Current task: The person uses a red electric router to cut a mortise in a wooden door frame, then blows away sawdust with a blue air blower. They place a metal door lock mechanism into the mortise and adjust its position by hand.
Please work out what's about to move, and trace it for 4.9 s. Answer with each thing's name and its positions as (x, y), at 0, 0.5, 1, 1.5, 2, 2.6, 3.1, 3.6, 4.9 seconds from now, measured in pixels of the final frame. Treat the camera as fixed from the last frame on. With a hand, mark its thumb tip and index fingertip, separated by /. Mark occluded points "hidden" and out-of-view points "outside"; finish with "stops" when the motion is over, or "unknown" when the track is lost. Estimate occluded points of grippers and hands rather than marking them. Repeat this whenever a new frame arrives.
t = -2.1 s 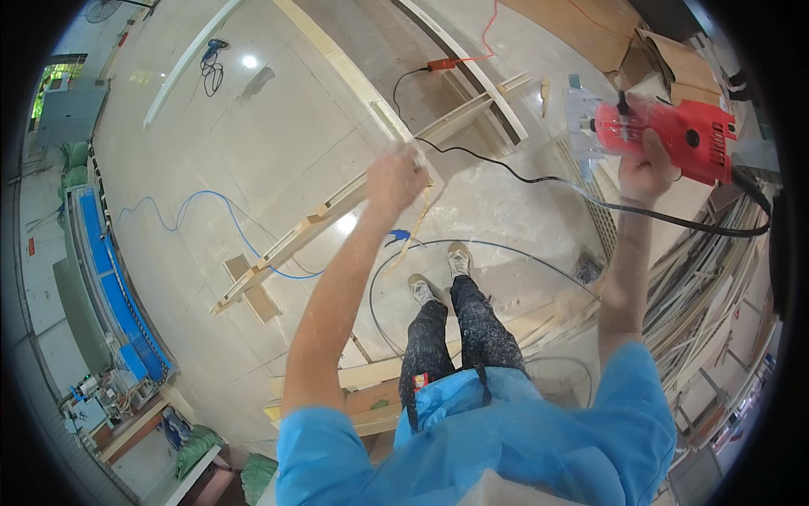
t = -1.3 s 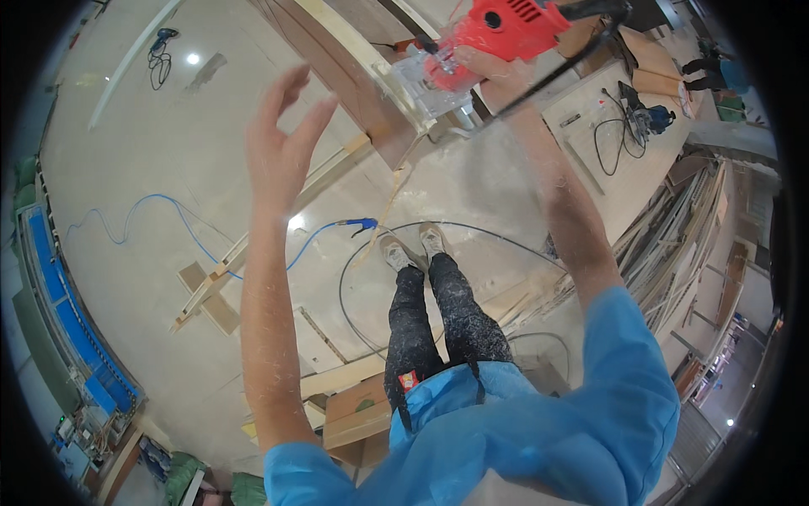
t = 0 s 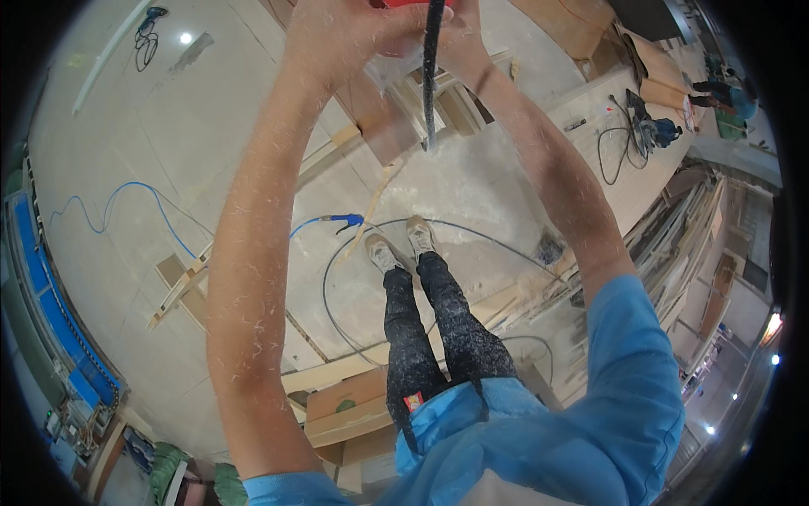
red electric router: (407, 15) (391, 5) (431, 3) outside outside outside outside (492, 0) (489, 6)
left hand: (453, 17)/outside (437, 21)/outside (442, 14)/outside (447, 14)/outside (456, 18)/outside (456, 20)/outside (456, 23)/outside (461, 28)/outside (461, 29)/(401, 1)
right hand: (377, 14)/outside (369, 44)/outside (413, 36)/(416, 2) (444, 25)/(437, 21) (438, 25)/(431, 19) (443, 26)/(435, 18) (444, 25)/(436, 14) (449, 27)/(441, 13) (427, 24)/(417, 13)

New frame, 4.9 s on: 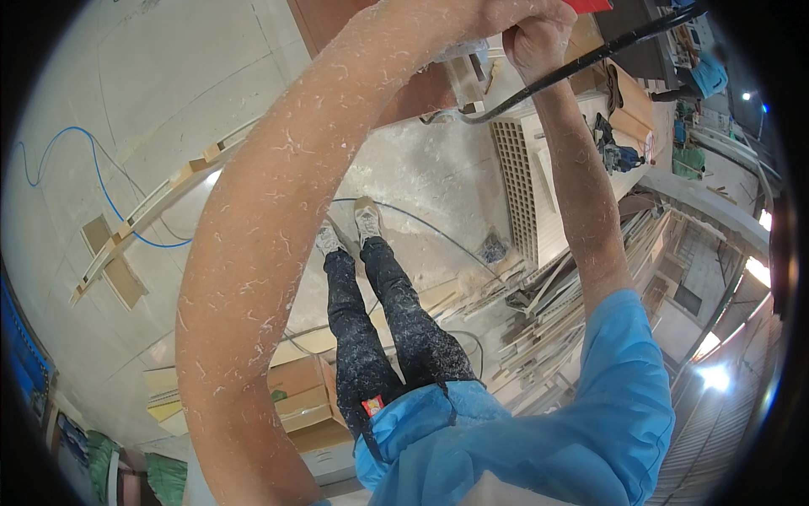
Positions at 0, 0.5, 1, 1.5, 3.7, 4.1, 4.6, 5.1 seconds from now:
red electric router: (582, 6) (584, 10) (584, 15) (586, 20) (582, 25) (583, 30) stops
left hand: (567, 13)/outside (566, 18)/outside (575, 30)/outside (572, 30)/outside (576, 56)/outside (579, 59)/outside (580, 63)/outside (575, 66)/(523, 1)
right hand: outside (497, 1)/outside (503, 5)/outside (503, 11)/(496, 0) (514, 31)/(513, 10) (513, 28)/(515, 7) (513, 30)/(516, 7) (514, 37)/(519, 11)

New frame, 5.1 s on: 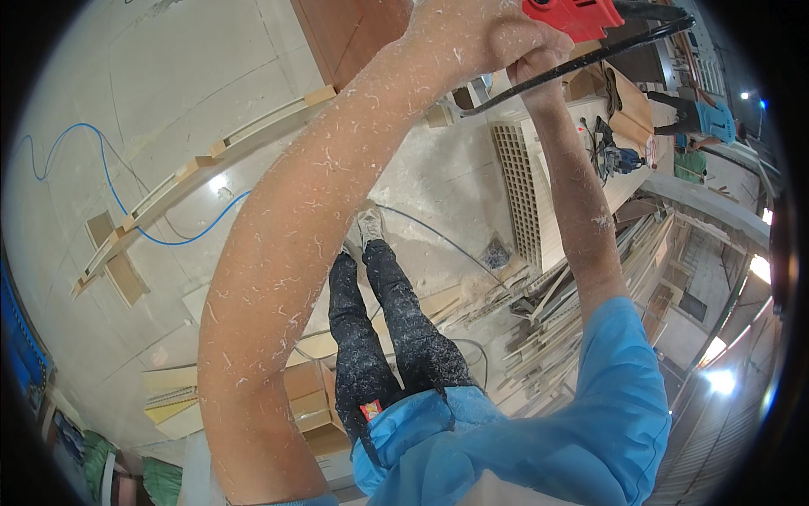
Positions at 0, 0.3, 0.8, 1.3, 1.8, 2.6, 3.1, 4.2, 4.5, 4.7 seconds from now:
red electric router: (566, 16) (569, 20) (573, 22) (577, 29) (580, 35) (585, 48) (579, 94) (668, 229) (629, 260) (602, 288)
left hand: (557, 40)/outside (558, 42)/outside (565, 49)/outside (568, 56)/(516, 4) (571, 60)/(515, 6) (569, 69)/(523, 13) (580, 141)/(552, 75) (639, 257)/(695, 195) (629, 274)/(590, 276) (621, 311)/(584, 314)
right hand: (504, 25)/(507, 2) (505, 28)/(510, 5) (507, 30)/(513, 5) (510, 35)/(519, 9) (511, 43)/(522, 14) (519, 58)/(531, 25) (559, 90)/(569, 60) (645, 242)/(662, 183) (600, 263)/(645, 223) (582, 281)/(601, 262)

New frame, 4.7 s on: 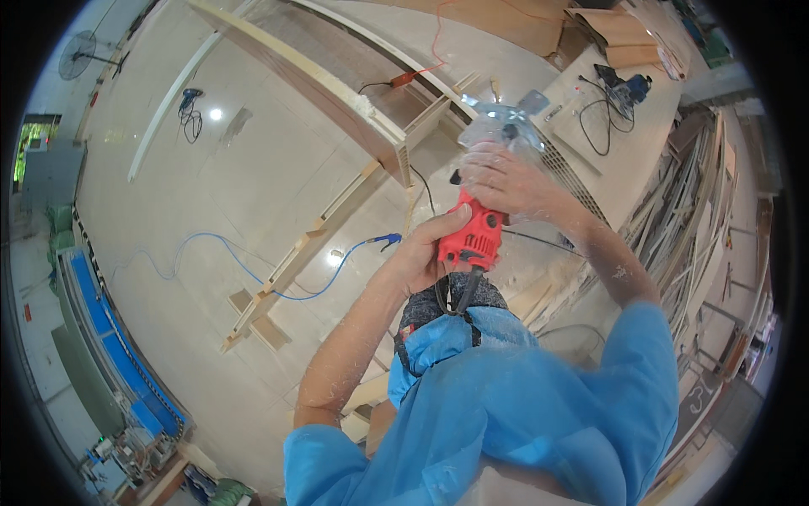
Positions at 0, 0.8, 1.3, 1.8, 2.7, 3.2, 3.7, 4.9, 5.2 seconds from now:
red electric router: (482, 202) (548, 145) (598, 136) (604, 146) (599, 153) (602, 160) (612, 165) (569, 200) (543, 219)
left hand: (465, 207)/(488, 223) (554, 162)/(550, 165) (600, 145)/(594, 148) (600, 155)/(594, 159) (629, 153)/(624, 158) (632, 163)/(627, 165) (612, 173)/(609, 161) (608, 171)/(607, 157) (591, 193)/(581, 180)
right hand: (484, 206)/(470, 190) (561, 207)/(556, 192) (593, 177)/(601, 168) (594, 176)/(599, 174) (628, 166)/(633, 167) (628, 171)/(631, 177) (593, 227)/(594, 231) (590, 229)/(590, 233) (579, 219)/(580, 218)

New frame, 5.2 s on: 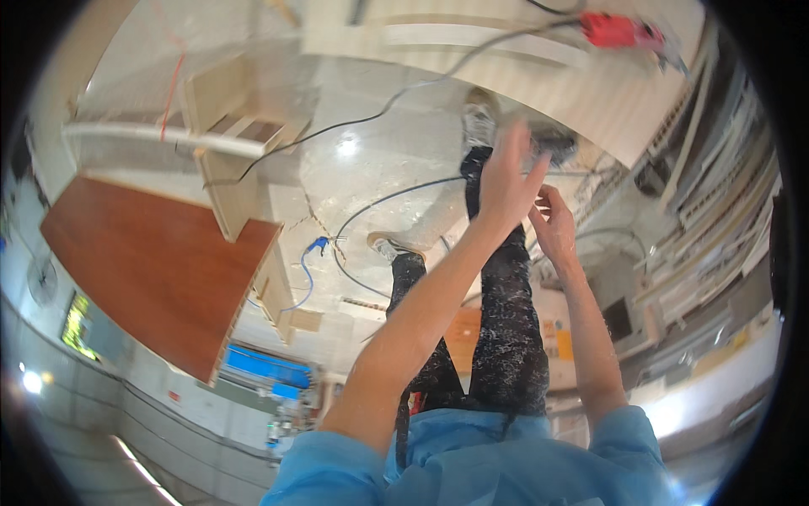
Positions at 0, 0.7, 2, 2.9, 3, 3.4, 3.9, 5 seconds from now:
blue air blower gun with hose: (320, 243) (320, 243) (297, 429) (285, 448) (281, 433) (284, 444) (260, 422) (193, 405)
left hand: (543, 167)/(518, 130) (454, 327)/(449, 326) (311, 414)/(308, 412) (339, 363)/(347, 359) (334, 365)/(340, 361) (327, 369)/(329, 363) (338, 377)/(342, 370) (267, 363)/(267, 355)
right hand: (528, 205)/(537, 188) (345, 253)/(334, 237) (302, 423)/(302, 415) (290, 446)/(289, 438) (290, 435)/(283, 426) (287, 445)/(284, 440) (265, 420)/(256, 413) (198, 396)/(200, 391)

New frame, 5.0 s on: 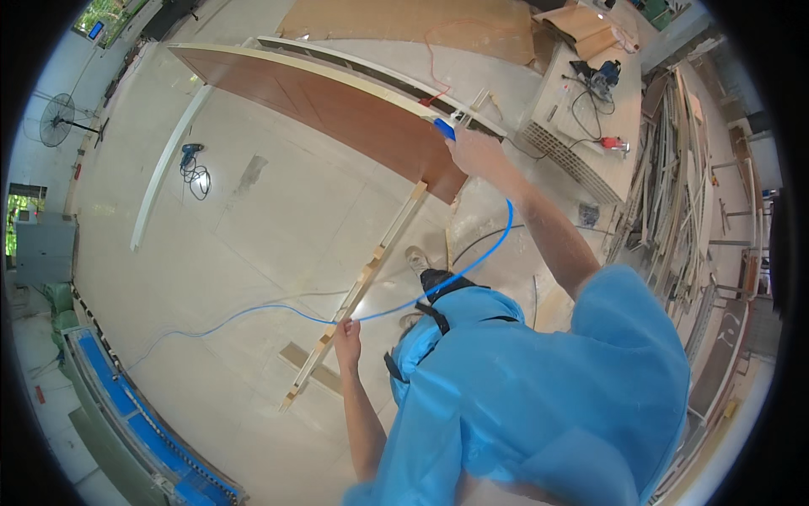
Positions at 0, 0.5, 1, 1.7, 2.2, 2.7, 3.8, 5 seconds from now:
blue air blower gun with hose: (445, 130) (452, 109) (470, 120) (502, 149) (477, 156) (500, 166) (478, 162) (505, 154)
left hand: (356, 320)/(351, 320) (347, 286)/(343, 281) (324, 333)/(325, 335) (325, 288)/(323, 289) (441, 171)/(434, 165) (442, 157)/(426, 155) (433, 144)/(428, 159) (475, 304)/(466, 297)
right hand: (450, 139)/(462, 137) (463, 117)/(476, 124) (486, 130)/(493, 138) (509, 157)/(517, 160) (481, 164)/(489, 164) (504, 171)/(512, 175) (482, 168)/(491, 173) (502, 157)/(516, 175)

